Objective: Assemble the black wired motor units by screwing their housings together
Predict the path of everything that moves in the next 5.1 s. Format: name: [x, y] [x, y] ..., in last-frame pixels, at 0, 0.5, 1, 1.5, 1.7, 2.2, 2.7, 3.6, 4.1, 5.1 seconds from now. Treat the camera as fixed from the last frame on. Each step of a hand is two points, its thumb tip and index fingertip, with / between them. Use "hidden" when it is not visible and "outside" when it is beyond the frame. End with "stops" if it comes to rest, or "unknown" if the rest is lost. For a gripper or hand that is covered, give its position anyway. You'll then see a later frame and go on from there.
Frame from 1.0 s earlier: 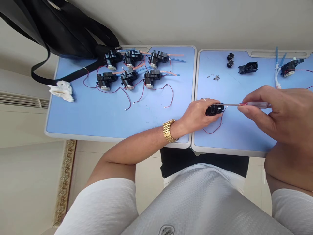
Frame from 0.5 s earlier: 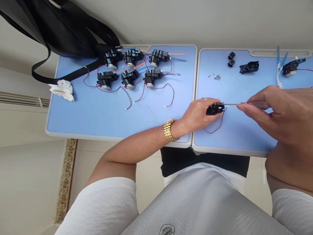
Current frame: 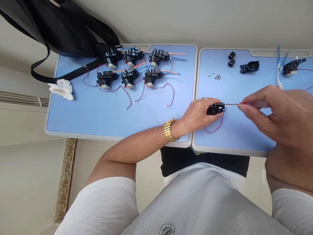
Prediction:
right hand: [240, 105]/[247, 104] [241, 105]/[241, 104] [238, 105]/[245, 101] [237, 103]/[253, 108] [238, 105]/[243, 101] [235, 104]/[253, 110] [238, 101]/[252, 106] [238, 104]/[246, 101] [237, 103]/[254, 107] [242, 104]/[245, 104]

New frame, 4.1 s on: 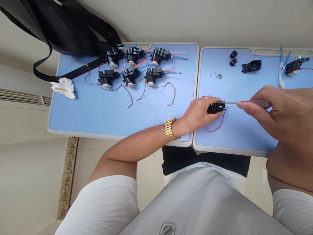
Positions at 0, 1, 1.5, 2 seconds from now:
clear-handled screwdriver: [248, 103] [248, 101] [248, 100] [262, 77]
left hand: [221, 111]/[223, 102] [221, 111]/[224, 103] [222, 111]/[224, 103] [228, 112]/[224, 105]
right hand: [239, 102]/[256, 106] [244, 103]/[247, 103] [241, 96]/[256, 104] [262, 77]/[264, 79]

